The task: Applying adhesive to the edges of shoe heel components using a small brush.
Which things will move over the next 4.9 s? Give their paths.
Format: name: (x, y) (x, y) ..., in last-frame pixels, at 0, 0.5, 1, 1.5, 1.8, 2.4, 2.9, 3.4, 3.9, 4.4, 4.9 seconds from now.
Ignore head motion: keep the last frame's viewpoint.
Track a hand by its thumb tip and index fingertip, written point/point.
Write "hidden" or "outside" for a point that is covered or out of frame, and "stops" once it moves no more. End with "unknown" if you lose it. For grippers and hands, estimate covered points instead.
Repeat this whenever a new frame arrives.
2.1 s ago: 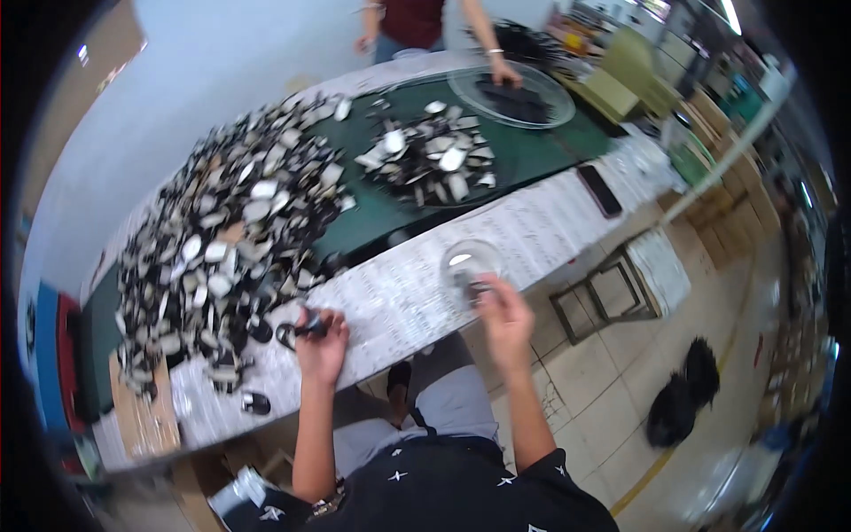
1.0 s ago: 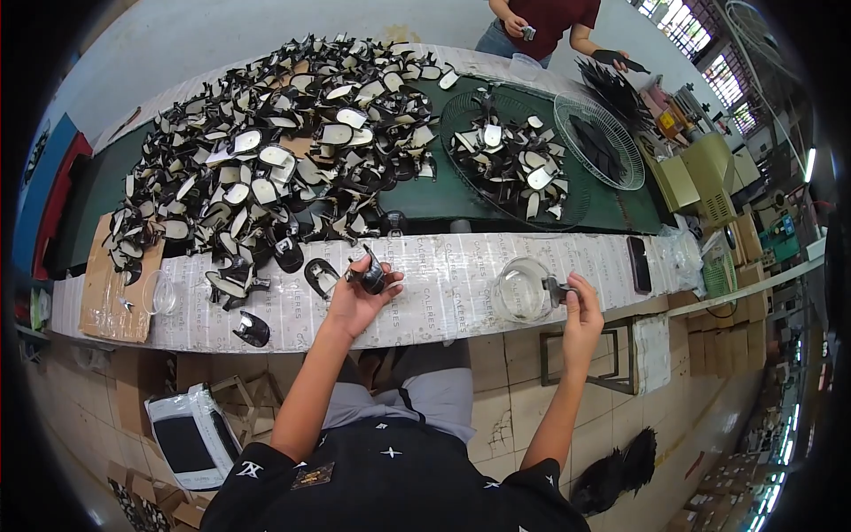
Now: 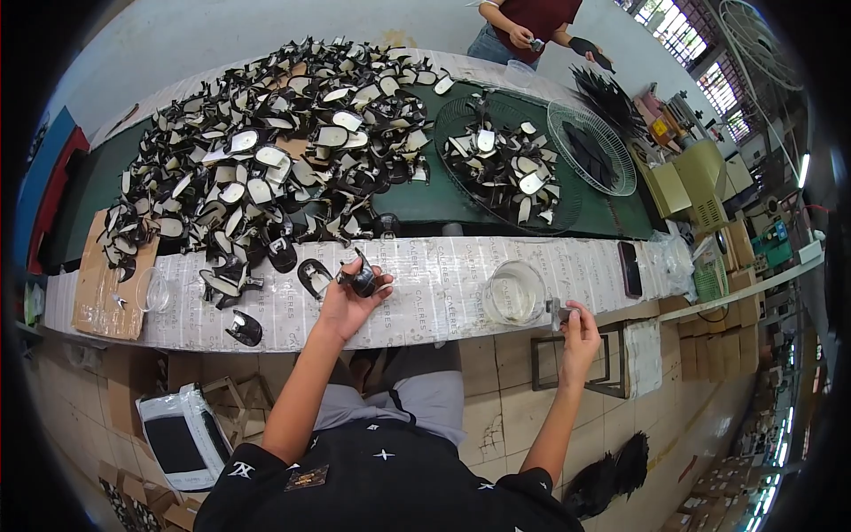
small grey adhesive brush: (558, 314) (558, 310) (551, 311) (562, 317) (567, 314) (557, 312) (563, 307) (552, 325) (552, 291) (483, 349) (421, 356)
black shoe heel with white inside: (358, 278) (360, 278) (361, 277) (360, 278) (361, 278) (364, 277) (364, 279) (374, 272) (381, 262) (407, 316) (401, 343)
left hand: (355, 260)/(367, 269) (355, 259)/(369, 271) (354, 258)/(369, 271) (354, 259)/(370, 272) (355, 259)/(370, 271) (357, 258)/(372, 270) (356, 259)/(372, 271) (365, 256)/(388, 260) (368, 268)/(382, 266) (392, 321)/(404, 313) (394, 352)/(404, 338)
right hand: (575, 311)/(572, 303) (573, 310)/(572, 301) (566, 317)/(565, 308) (573, 323)/(573, 317) (578, 321)/(579, 320) (574, 311)/(574, 302) (573, 315)/(574, 307) (568, 334)/(567, 327) (564, 310)/(569, 300) (506, 354)/(511, 345) (431, 367)/(438, 357)

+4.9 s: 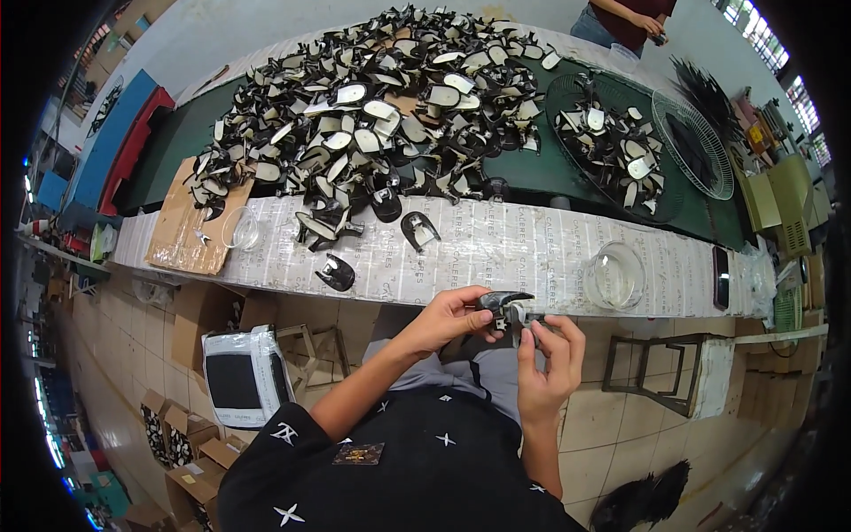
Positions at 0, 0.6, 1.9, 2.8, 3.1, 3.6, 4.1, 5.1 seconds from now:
small grey adhesive brush: (520, 322) (532, 321) (552, 318) (528, 321) (551, 321) (524, 258) (488, 243) (517, 228)
black shoe heel with white inside: (500, 307) (501, 304) (503, 306) (502, 303) (503, 302) (473, 266) hidden hidden
left hand: (491, 315)/(503, 303) (489, 308)/(499, 301) (487, 304)/(498, 301) (492, 300)/(495, 304) (492, 300)/(496, 305) (463, 276)/(465, 266) (566, 102)/(553, 52) (400, 129)/(401, 113)
right hand: (527, 335)/(537, 326) (553, 324)/(556, 316) (575, 321)/(576, 308) (539, 324)/(547, 309) (559, 326)/(568, 311) (544, 261)/(539, 253) (509, 244)/(504, 234) (539, 231)/(528, 221)

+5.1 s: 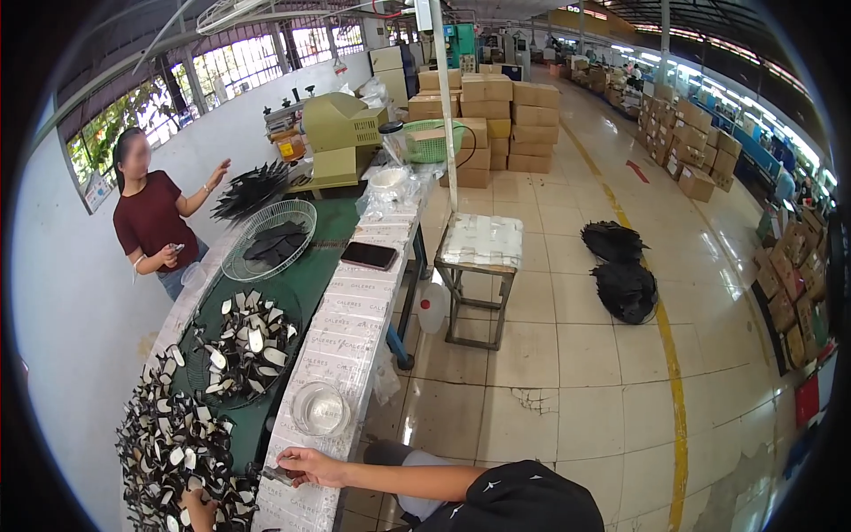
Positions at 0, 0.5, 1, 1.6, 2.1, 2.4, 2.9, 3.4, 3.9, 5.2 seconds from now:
small grey adhesive brush: (278, 475) (278, 477) (281, 480) (290, 464) (294, 463) (308, 480) (323, 514) (328, 513) (327, 501) (323, 500)
black shoe heel with white inside: hidden hidden outside outside (295, 529) (309, 521) (318, 512) stops
left hand: (210, 505)/(198, 499) (184, 502)/(184, 501) (268, 531)/(265, 520) outside/(307, 525) outside/(294, 526) (307, 531)/(308, 521) (318, 522)/(320, 515) stops
right hand: (281, 461)/(276, 463) (280, 465)/(275, 463) (285, 470)/(276, 465) (292, 455)/(284, 450) (296, 458)/(288, 454) (308, 473)/(300, 465) (327, 510)/(315, 507) (331, 510)/(321, 505) (330, 498)/(321, 495) (324, 497)/(315, 490)

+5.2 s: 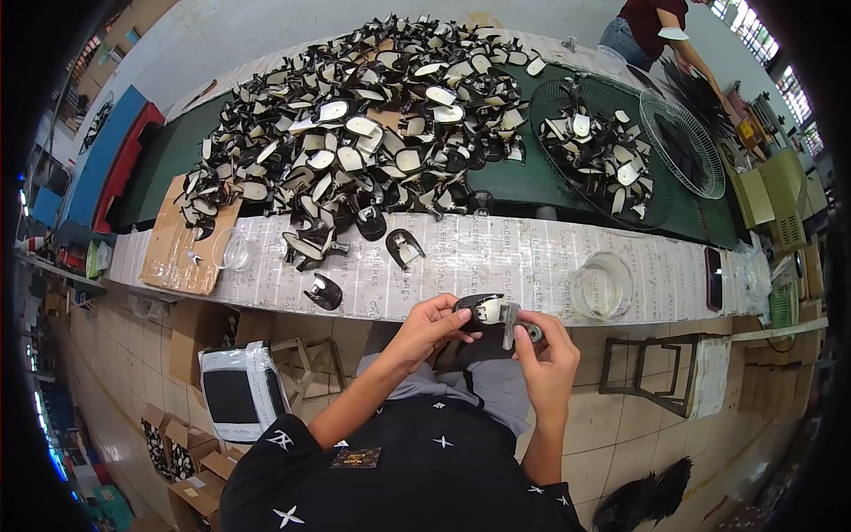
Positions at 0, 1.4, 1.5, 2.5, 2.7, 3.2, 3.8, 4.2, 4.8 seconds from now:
small grey adhesive brush: (515, 327) (522, 256) (518, 254) (513, 254) (511, 256) (512, 255) (513, 259) (508, 304) (500, 318)
black shoe heel with white inside: (480, 311) (476, 283) (484, 271) hidden hidden hidden hidden hidden hidden
black shoe heel with white inside: hidden hidden hidden hidden (431, 143) (459, 266) (455, 265) (471, 278) (486, 292)
left hand: (464, 312)/(467, 315) (462, 281)/(466, 284) (468, 273)/(472, 273) (443, 159)/(439, 148) (439, 151)/(435, 139) (468, 267)/(461, 252) (448, 268)/(447, 250) (457, 285)/(460, 275) (472, 299)/(477, 287)
right hand: (521, 329)/(525, 315) (536, 263)/(533, 249) (533, 263)/(531, 248) (522, 261)/(519, 247) (520, 264)/(517, 248) (523, 264)/(521, 247) (524, 267)/(523, 250) (514, 318)/(522, 299) (507, 328)/(515, 307)

